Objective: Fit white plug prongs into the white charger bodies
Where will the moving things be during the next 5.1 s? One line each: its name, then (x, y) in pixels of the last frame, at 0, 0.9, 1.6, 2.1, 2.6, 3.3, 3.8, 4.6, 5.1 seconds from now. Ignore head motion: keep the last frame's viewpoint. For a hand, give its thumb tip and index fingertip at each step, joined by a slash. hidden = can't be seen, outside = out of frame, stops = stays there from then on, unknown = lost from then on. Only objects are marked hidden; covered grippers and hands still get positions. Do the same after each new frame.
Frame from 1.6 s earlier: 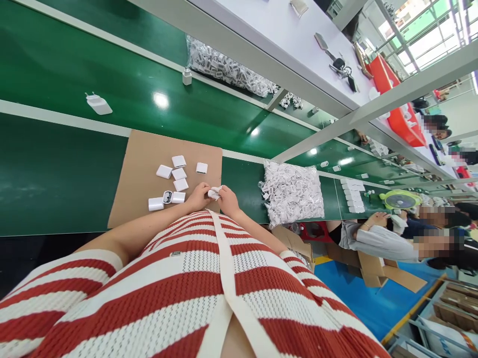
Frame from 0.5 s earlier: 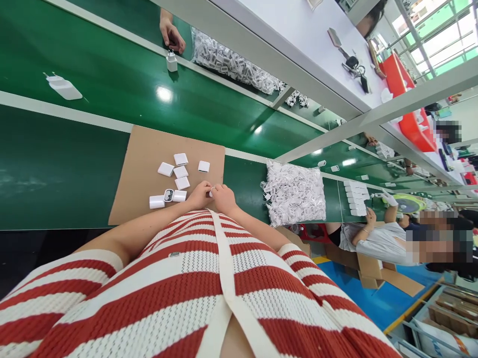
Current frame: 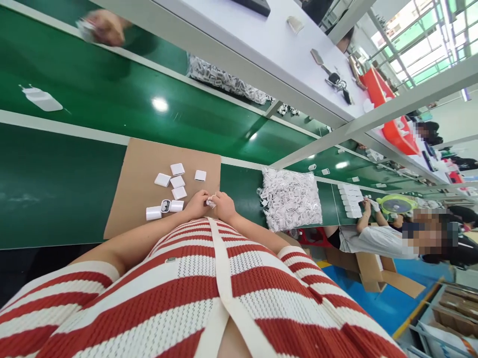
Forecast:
white charger body: (209, 203) (220, 213) (160, 113) (40, 108) stops
white plug prong cap: (212, 203) (224, 206) (158, 107) (94, 122) stops
white charger body: (200, 175) (200, 175) (200, 175) (200, 175) (208, 184) (206, 198) (205, 198) (209, 201) (208, 202)
white plug prong cap: hidden hidden (257, 198) (244, 201) (237, 201) (230, 201) (224, 203) (219, 199) (213, 202)
left hand: (211, 206)/(212, 204) (217, 211)/(214, 213) (167, 125)/(150, 124) (202, 176)/(201, 165) (212, 189)/(213, 185) (208, 201)/(210, 196) (204, 201)/(207, 196) (207, 205)/(210, 200) (210, 206)/(210, 201)
right hand: (215, 204)/(211, 204) (215, 214)/(215, 201) (255, 205)/(259, 198) (243, 201)/(243, 197) (237, 201)/(236, 197) (229, 203)/(230, 197) (221, 205)/(223, 200) (218, 201)/(218, 198) (217, 204)/(212, 204)

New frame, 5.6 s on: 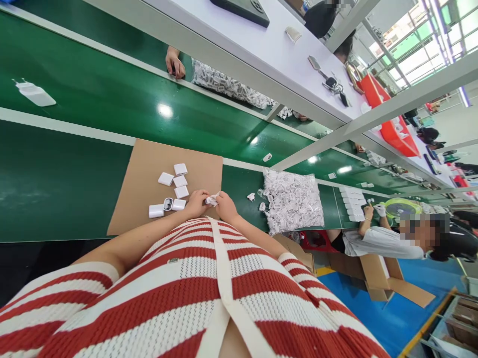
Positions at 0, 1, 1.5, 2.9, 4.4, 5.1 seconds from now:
white charger body: (208, 201) (210, 200) (211, 201) (209, 201) (209, 201) (220, 218)
white plug prong cap: (213, 201) (218, 195) (217, 196) (213, 200) (213, 200) (232, 213)
left hand: (211, 205)/(212, 202) (211, 204)/(212, 201) (211, 205)/(212, 201) (212, 205)/(212, 202) (212, 204)/(212, 202) (224, 225)/(221, 216)
right hand: (216, 202)/(213, 203) (215, 196)/(216, 197) (220, 198)/(217, 196) (217, 202)/(214, 203) (216, 202)/(213, 201) (228, 223)/(230, 214)

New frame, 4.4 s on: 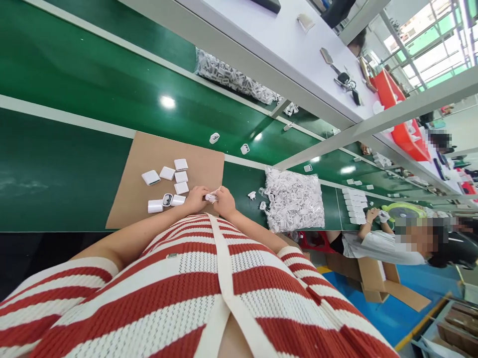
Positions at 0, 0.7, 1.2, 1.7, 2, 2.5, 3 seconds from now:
white charger body: (209, 198) (219, 219) (210, 221) (197, 231) (199, 229) (216, 196) (220, 205)
white plug prong cap: (213, 198) (231, 214) (220, 218) (209, 229) (211, 227) (228, 178) (229, 187)
left hand: (212, 201)/(212, 200) (222, 227)/(220, 217) (214, 226)/(208, 222) (205, 240)/(200, 227) (207, 242)/(204, 226) (221, 190)/(226, 179) (225, 198)/(230, 194)
right hand: (216, 200)/(213, 198) (226, 226)/(229, 216) (214, 226)/(219, 219) (202, 243)/(205, 229) (204, 244)/(209, 228) (225, 198)/(245, 159) (223, 218)/(233, 188)

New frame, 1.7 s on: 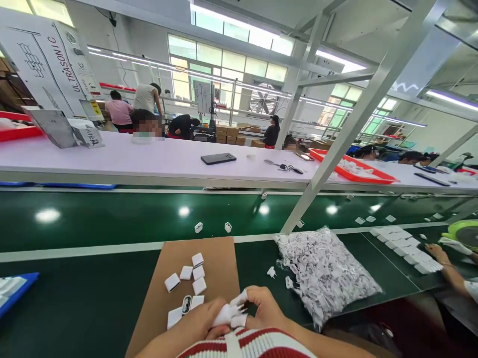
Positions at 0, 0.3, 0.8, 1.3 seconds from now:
white charger body: (223, 316) (225, 314) (228, 262) (232, 270)
white plug prong cap: (234, 311) (236, 308) (233, 247) (235, 254)
left hand: (232, 325)/(227, 317) (234, 328)/(230, 313) (228, 256)/(234, 250) (233, 263)/(240, 261)
right hand: (229, 329)/(230, 312) (231, 328)/(234, 310) (232, 261)/(240, 231) (237, 283)/(235, 252)

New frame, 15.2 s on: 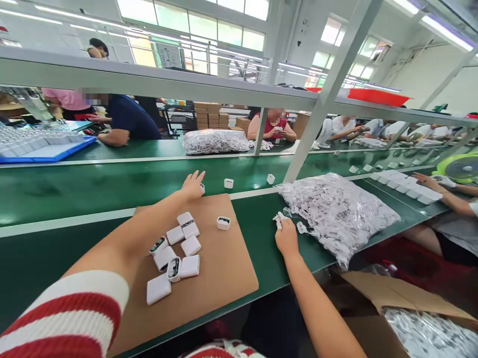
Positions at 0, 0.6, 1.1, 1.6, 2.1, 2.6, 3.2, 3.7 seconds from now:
white charger body: (202, 188) (200, 235) (231, 268) (230, 265) (227, 264) (224, 267) (225, 267) (218, 273)
white plug prong cap: (279, 218) (282, 220) (259, 244) (236, 259) (226, 263) (222, 265) (224, 262) (217, 267)
left hand: (203, 191)/(201, 177) (213, 241)/(211, 220) (240, 282)/(236, 250) (231, 273)/(231, 260) (231, 272)/(228, 267) (230, 272)/(226, 270) (228, 271)/(226, 271) (223, 273)/(220, 264)
right hand: (280, 226)/(275, 215) (283, 221)/(279, 214) (258, 247)/(258, 237) (236, 262)/(235, 245) (236, 263)/(225, 266) (233, 266)/(228, 277) (232, 265)/(226, 271) (268, 234)/(270, 222)

